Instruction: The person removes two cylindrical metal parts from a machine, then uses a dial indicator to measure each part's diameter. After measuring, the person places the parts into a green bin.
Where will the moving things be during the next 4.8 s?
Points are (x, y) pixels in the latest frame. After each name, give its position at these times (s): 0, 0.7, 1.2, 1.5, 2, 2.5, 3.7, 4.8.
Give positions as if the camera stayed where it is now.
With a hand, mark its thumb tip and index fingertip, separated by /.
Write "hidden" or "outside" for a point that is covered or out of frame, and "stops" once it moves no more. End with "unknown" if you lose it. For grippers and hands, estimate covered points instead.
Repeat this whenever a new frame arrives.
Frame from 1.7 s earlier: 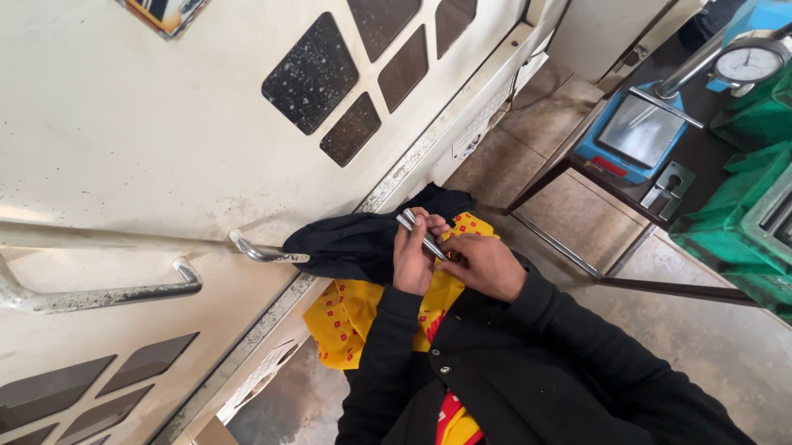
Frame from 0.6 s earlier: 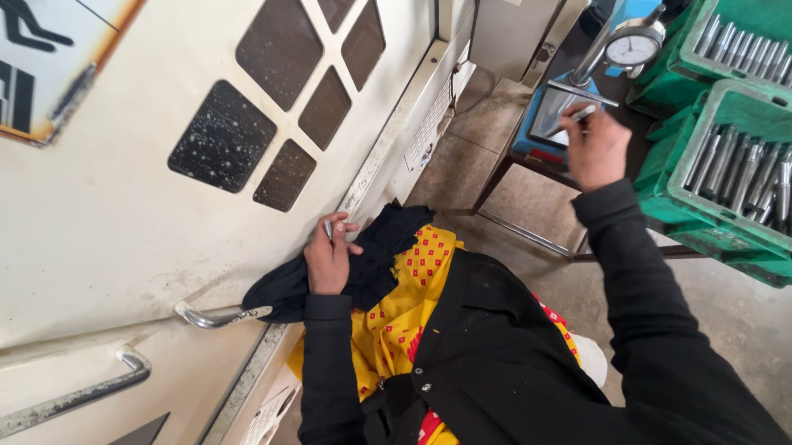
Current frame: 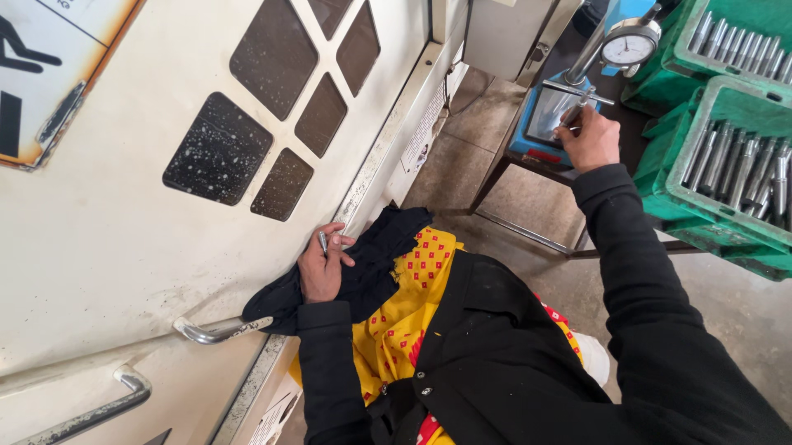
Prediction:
cylindrical steel shaft: (569, 117) (577, 122) (583, 105) (586, 100) (584, 98) (583, 95) (637, 141) (423, 277)
cylindrical steel shaft: (323, 242) (321, 243) (322, 244) (323, 244) (322, 245) (322, 245) (320, 246) (412, 280)
left hand: (336, 232)/(342, 225) (335, 234)/(341, 225) (335, 235)/(340, 225) (336, 235)/(341, 226) (336, 236)/(341, 228) (336, 235)/(341, 227) (331, 234)/(339, 226) (392, 254)/(412, 244)
right hand: (554, 125)/(566, 117) (559, 131)/(570, 124) (561, 115)/(577, 110) (562, 111)/(576, 105) (562, 108)/(575, 103) (560, 106)/(574, 100) (624, 136)/(612, 136) (434, 267)/(414, 263)

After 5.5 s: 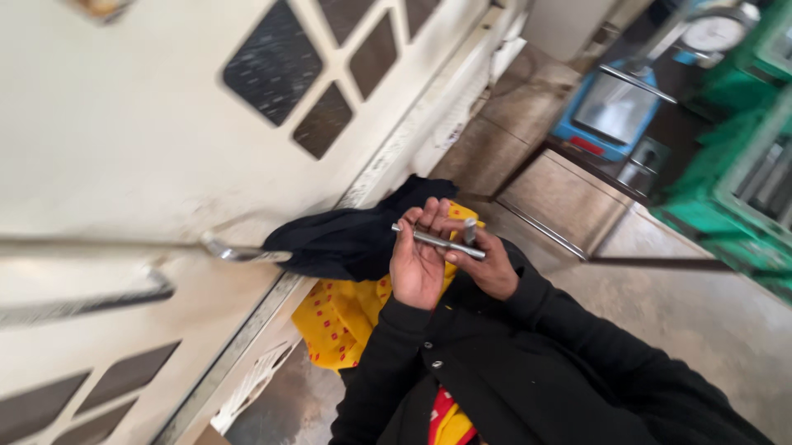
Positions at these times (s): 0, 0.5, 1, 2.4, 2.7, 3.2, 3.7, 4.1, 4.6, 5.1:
cylindrical steel shaft: (469, 232) (517, 206) (652, 185) (683, 142) (591, 180) (444, 240) (441, 241) (421, 254) (434, 258) (424, 262)
cylindrical steel shaft: (439, 241) (487, 228) (639, 208) (687, 153) (585, 187) (423, 240) (401, 263) (401, 277) (412, 274) (393, 280)
flat metal snap gauge: (643, 163) (643, 163) (643, 163) (664, 135) (519, 195) (401, 259) (402, 266) (410, 274) (399, 272) (398, 282)
left hand: (399, 223)/(418, 213) (454, 242)/(452, 244) (470, 256)/(481, 253) (433, 252)/(445, 250) (426, 244)/(451, 247) (385, 258)/(396, 246) (384, 250)/(404, 250) (385, 252)/(408, 254) (376, 253)/(399, 254) (377, 258)/(399, 261)
right hand: (447, 256)/(443, 233) (481, 244)/(477, 227) (642, 197)/(623, 200) (662, 136)/(678, 144) (512, 210)/(521, 199) (431, 263)/(430, 247) (428, 265)/(424, 255) (418, 284)/(418, 267) (420, 282)/(424, 272) (415, 282)/(412, 275)

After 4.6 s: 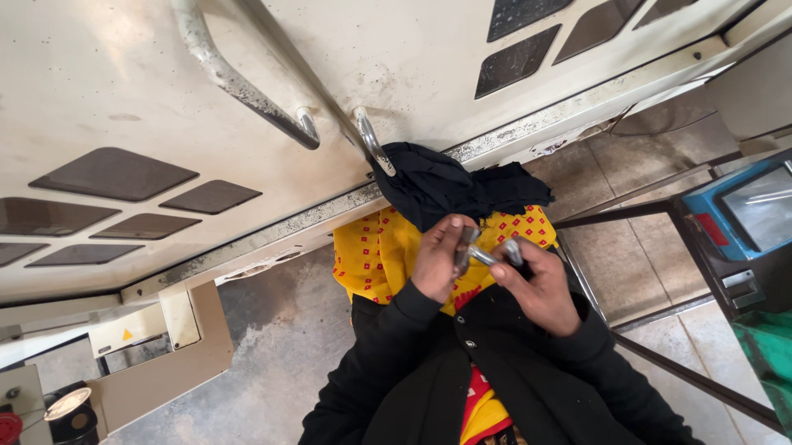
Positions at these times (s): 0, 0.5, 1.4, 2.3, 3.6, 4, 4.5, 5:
cylindrical steel shaft: (512, 253) (498, 251) (492, 255) (496, 257) (485, 255) (493, 250) (495, 257) (483, 261)
cylindrical steel shaft: (483, 256) (460, 251) (459, 254) (462, 249) (463, 254) (456, 261) (462, 253) (449, 253)
flat metal snap gauge: (465, 247) (460, 255) (457, 257) (458, 254) (450, 263) (453, 264) (441, 257) (445, 254)
left hand: (455, 218)/(475, 231) (454, 223)/(472, 237) (453, 225)/(473, 242) (449, 228)/(472, 236) (442, 229)/(462, 238) (447, 237)/(466, 251) (432, 230)/(452, 241) (434, 229)/(456, 242)
right hand: (487, 267)/(494, 261) (480, 264)/(479, 256) (476, 267)/(482, 265) (483, 264)/(483, 247) (477, 271)/(475, 242) (473, 272)/(472, 262) (473, 266)/(476, 257) (461, 265)/(464, 249)

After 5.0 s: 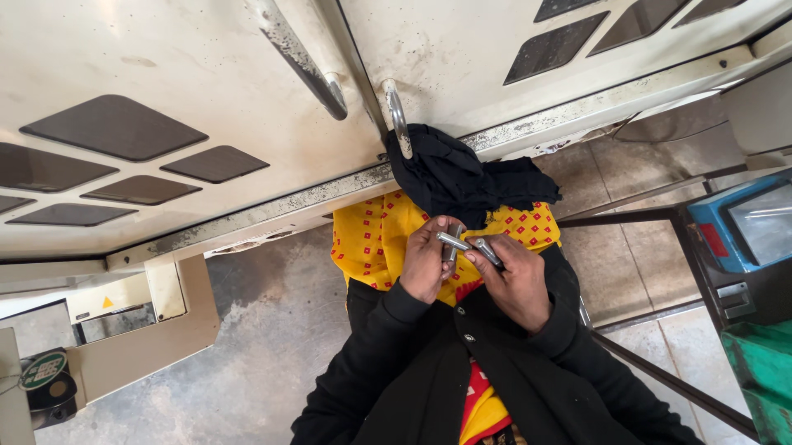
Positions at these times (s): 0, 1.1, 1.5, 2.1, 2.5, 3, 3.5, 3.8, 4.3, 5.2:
cylindrical steel shaft: (490, 253) (486, 247) (487, 244) (485, 245) (481, 262) (491, 271) (511, 247) (501, 249) (492, 256) (493, 263)
cylindrical steel shaft: (455, 242) (453, 252) (455, 248) (462, 229) (451, 237) (451, 244) (470, 236) (455, 252) (450, 263) (456, 264)
flat metal snap gauge: (450, 244) (454, 253) (455, 251) (447, 247) (449, 243) (448, 246) (450, 249) (451, 253) (459, 263) (452, 258)
left hand: (440, 217)/(462, 233) (447, 224)/(466, 239) (448, 222)/(467, 237) (437, 218)/(456, 227) (439, 218)/(461, 229) (439, 220)/(461, 233) (442, 220)/(463, 231) (444, 221)/(467, 237) (453, 230)/(471, 249) (446, 223)/(465, 243)
right hand: (467, 255)/(472, 240) (470, 258)/(466, 263) (470, 258)/(468, 263) (476, 249)/(476, 230) (473, 257)/(473, 243) (470, 260)/(471, 245) (486, 253)/(479, 241) (476, 260)/(473, 256) (470, 272)/(466, 266) (475, 269)/(466, 290)

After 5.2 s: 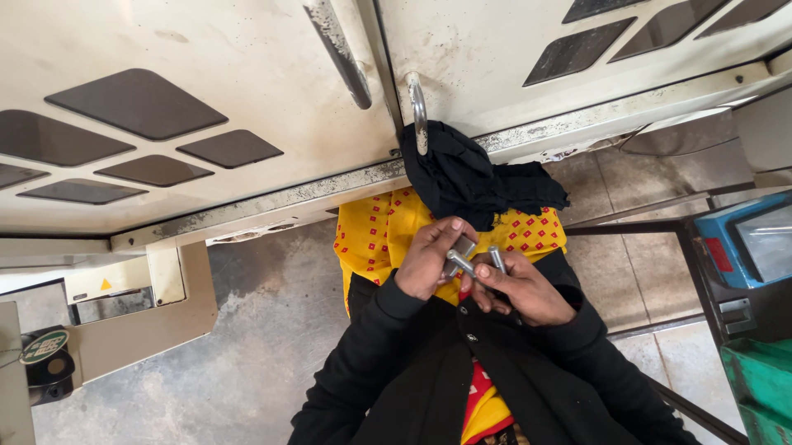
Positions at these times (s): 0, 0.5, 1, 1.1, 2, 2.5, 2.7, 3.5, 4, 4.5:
cylindrical steel shaft: (499, 263) (493, 265) (495, 266) (488, 246) (472, 244) (479, 243) (480, 249) (483, 255) (494, 254) (596, 312)
cylindrical steel shaft: (462, 262) (455, 260) (477, 257) (474, 231) (453, 244) (456, 249) (467, 256) (454, 242) (464, 255) (603, 302)
flat metal snap gauge: (458, 256) (461, 262) (437, 238) (446, 253) (448, 248) (457, 250) (461, 251) (452, 244) (468, 251) (482, 248)
left hand: (454, 221)/(471, 242) (463, 226)/(476, 250) (432, 211)/(446, 228) (445, 222)/(450, 233) (441, 222)/(457, 230) (452, 226)/(466, 236) (450, 224)/(464, 232) (444, 220)/(463, 232) (454, 226)/(471, 237) (429, 224)/(443, 232)
right hand: (481, 268)/(471, 289) (474, 271)/(464, 286) (463, 263)/(478, 264) (469, 257)/(476, 243) (470, 262)/(469, 245) (462, 271)/(471, 246) (449, 276)/(477, 246) (464, 258)/(479, 250) (462, 273)/(477, 254) (618, 294)/(616, 287)

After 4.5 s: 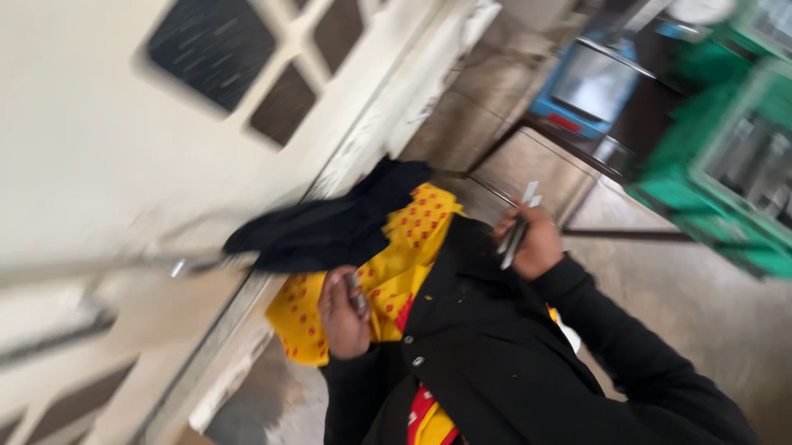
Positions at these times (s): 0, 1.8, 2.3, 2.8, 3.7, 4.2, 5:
cylindrical steel shaft: (517, 232) outside outside outside hidden hidden hidden
cylindrical steel shaft: (516, 220) outside outside outside hidden hidden hidden
flat metal snap gauge: (356, 294) (402, 262) (426, 238) (560, 183) (615, 147) hidden hidden
dark navy cloth rag: (328, 226) (328, 226) (328, 226) (328, 226) (330, 224) (294, 299) (233, 200)
left hand: (335, 277)/(351, 274) (358, 259)/(371, 258) (386, 244)/(393, 236) (405, 259)/(405, 238) (352, 285)/(344, 270) (391, 301)/(381, 278) (290, 310)/(301, 300)
right hand: (522, 205)/(516, 201) outside (671, 142)/(659, 141) (534, 200)/(543, 189) (370, 238)/(363, 187) (359, 326)/(330, 301) (303, 189)/(286, 157)

